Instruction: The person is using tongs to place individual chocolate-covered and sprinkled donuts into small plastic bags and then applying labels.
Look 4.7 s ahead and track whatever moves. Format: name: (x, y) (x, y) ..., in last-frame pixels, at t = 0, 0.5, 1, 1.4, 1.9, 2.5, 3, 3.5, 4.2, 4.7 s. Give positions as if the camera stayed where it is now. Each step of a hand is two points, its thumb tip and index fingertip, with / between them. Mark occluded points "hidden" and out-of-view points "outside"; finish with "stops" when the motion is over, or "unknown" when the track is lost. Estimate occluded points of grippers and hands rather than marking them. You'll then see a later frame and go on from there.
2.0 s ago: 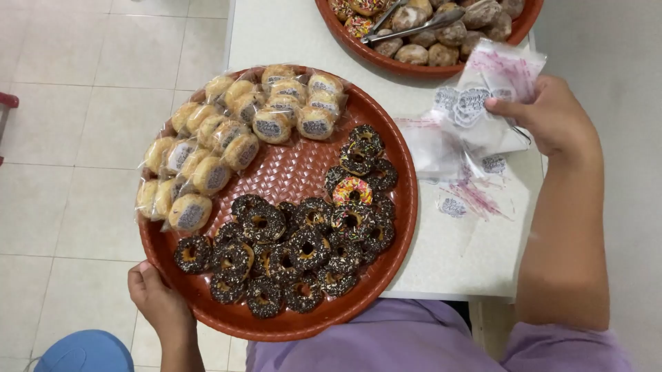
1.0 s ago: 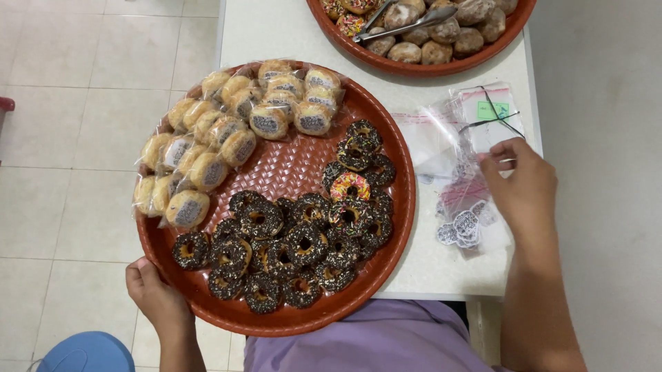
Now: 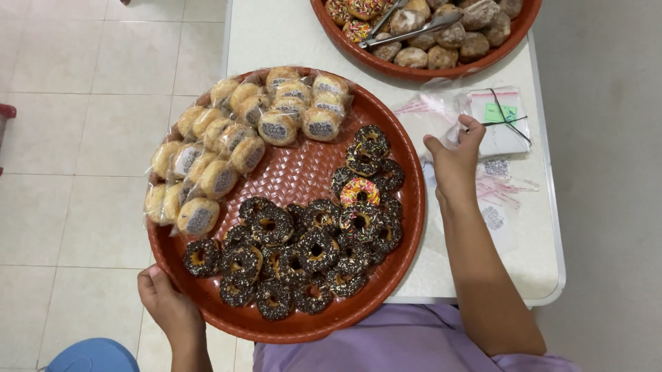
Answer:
round red tray of chocolate donuts and wrapped pastries: (286, 205) (287, 204) (286, 203) (282, 209) (281, 209) (283, 192) (291, 189) (287, 207) stops
stack of plain clear plastic bags: (431, 119) (435, 114) (496, 123) (481, 226) stops
small clear bag with a label: hidden hidden hidden hidden hidden hidden hidden hidden (462, 272) (469, 260)
left hand: (154, 269)/(166, 275) (154, 269)/(167, 274) (154, 266)/(167, 261) (151, 267)/(165, 266) (156, 268)/(167, 266) (159, 271)/(168, 268) (162, 259)/(170, 260) (186, 246)/(167, 232) (296, 183)/(306, 181) (296, 183)/(302, 182)
right hand: (429, 137)/(458, 120) (443, 125)/(483, 105) (507, 123)/(551, 101) (443, 159)/(424, 133) (460, 201)/(430, 195) (442, 198)/(437, 186) (435, 216)/(433, 193) (522, 236)/(524, 229) (489, 273)/(497, 273) (513, 263)/(516, 256)

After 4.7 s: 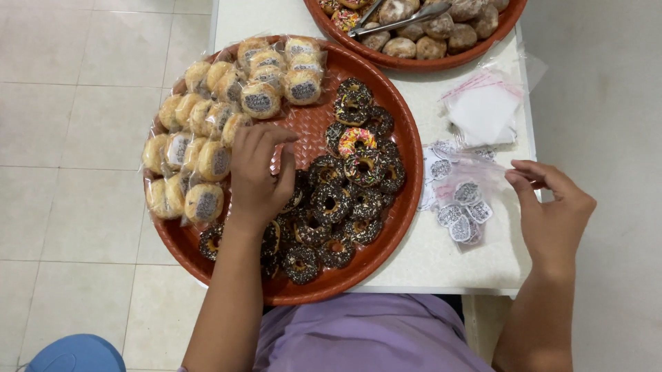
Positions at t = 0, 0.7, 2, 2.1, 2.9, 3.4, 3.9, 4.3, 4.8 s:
small clear bag with a label: (472, 184) (409, 159) (363, 140) (372, 132) (395, 128) (376, 112) (371, 123) (376, 123) (384, 125)
left hand: (291, 144)/(296, 140) (379, 169)/(358, 104) (369, 152)/(361, 109) (363, 146)/(368, 126) (367, 158)/(373, 141) (349, 134)/(345, 128) (352, 136)/(347, 130) (352, 140)/(350, 133) (351, 138)/(354, 115)
right hand: (512, 173)/(513, 166) (459, 125)/(464, 116) (386, 141)/(368, 150) (400, 131)/(374, 130) (418, 128)/(417, 119) (446, 123)/(449, 118) (384, 143)/(375, 112) (379, 143)/(382, 132) (375, 151)/(357, 137)

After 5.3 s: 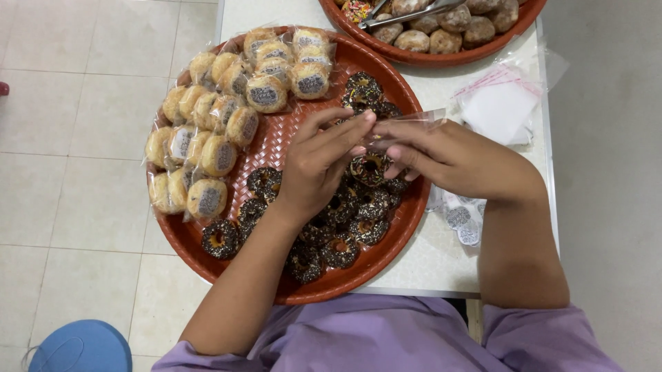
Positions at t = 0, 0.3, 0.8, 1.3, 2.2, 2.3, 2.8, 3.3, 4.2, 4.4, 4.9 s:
small clear bag with a label: (401, 131) (408, 137) (406, 144) (411, 145) stops
left hand: (366, 145)/(369, 121) (372, 153)/(375, 126) (370, 151)/(378, 139) (369, 156)/(380, 145) stops
right hand: (391, 155)/(361, 134) (393, 158)/(379, 162) (395, 170)/(365, 156) (399, 170)/(371, 159) (396, 171)/(375, 161) (398, 173)/(378, 161) (401, 175)/(376, 158) stops

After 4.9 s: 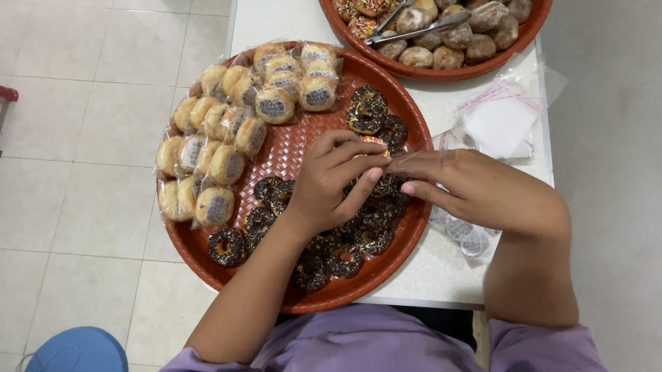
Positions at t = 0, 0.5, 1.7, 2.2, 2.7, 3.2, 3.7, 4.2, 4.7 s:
small clear bag with a label: (417, 160) (404, 167) (408, 161) (409, 160) (408, 161) (407, 160) (410, 160) (401, 165) (407, 163)
left hand: (379, 170)/(387, 160) (368, 158)/(381, 147) (374, 161)/(382, 151) (375, 163)/(383, 153) (375, 161)/(383, 151) (375, 162)/(384, 153) (378, 165)/(386, 154) (378, 167)/(387, 147) (386, 174)/(392, 154)
right hand: (401, 190)/(379, 173) (392, 189)/(366, 181) (394, 189)/(367, 173) (396, 186)/(364, 169) (395, 187)/(363, 171) (392, 189)/(365, 171) (393, 189)/(366, 173) (391, 192)/(373, 191) (395, 191)/(392, 202)

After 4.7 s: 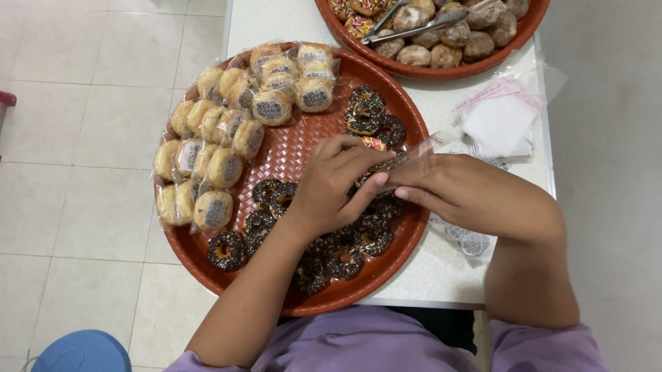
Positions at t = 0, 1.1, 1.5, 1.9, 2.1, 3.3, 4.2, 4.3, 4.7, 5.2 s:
small clear bag with a label: (405, 165) (406, 172) (403, 173) (389, 158) (379, 147) (358, 137) (386, 180) (387, 187) (388, 195) (382, 192)
metal tongs: (408, 25) (408, 25) (408, 25) (408, 25) (408, 25) (398, 20) (392, 146) (397, 154) (407, 167) (395, 166)
left hand: (384, 177)/(390, 156) (384, 177)/(390, 159) (386, 178)/(389, 161) (369, 159)/(367, 157) (359, 153)/(356, 150) (340, 138)/(343, 131) (367, 173)/(372, 169) (369, 181)/(374, 173) (366, 180)/(374, 180) (363, 175)/(371, 173)
right hand: (393, 194)/(391, 204) (394, 199)/(375, 192) (390, 199)/(369, 191) (394, 197)/(366, 179) (398, 183)/(370, 160) (417, 33)/(386, 17) (431, 156)/(423, 102) (425, 158)/(411, 126) (444, 186)/(441, 154) (432, 189)/(414, 165)

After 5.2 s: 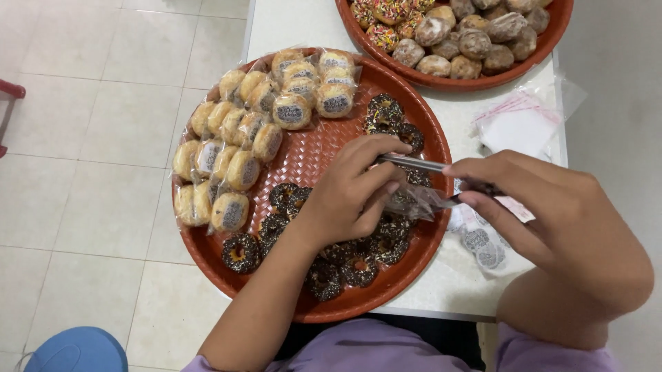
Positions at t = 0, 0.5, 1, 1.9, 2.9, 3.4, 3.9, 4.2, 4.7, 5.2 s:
small clear bag with a label: (412, 200) (401, 174) (404, 177) (397, 169) (375, 112) (385, 132) (398, 148) (410, 158) (403, 150) (406, 149)
metal tongs: (432, 176) (457, 153) (484, 145) (427, 98) (486, 86) (456, 131) (422, 158) (419, 167) (420, 161) (421, 160)
left hand: (393, 182)/(400, 180) (375, 163)/(381, 162) (373, 166)/(380, 169) (382, 157)/(389, 159) (359, 120)/(363, 122) (371, 142)/(373, 124) (385, 159)/(392, 141) (397, 170)/(398, 142) (393, 168)/(398, 143) (391, 163)/(398, 143)
right hand: (467, 200)/(450, 175) (496, 154)/(491, 134) (534, 145)/(538, 125) (454, 132)/(445, 72) (492, 114)/(475, 78) (485, 148)/(469, 122) (434, 169)/(421, 146) (434, 175)/(426, 143) (435, 168)/(429, 147) (434, 168)/(423, 141)

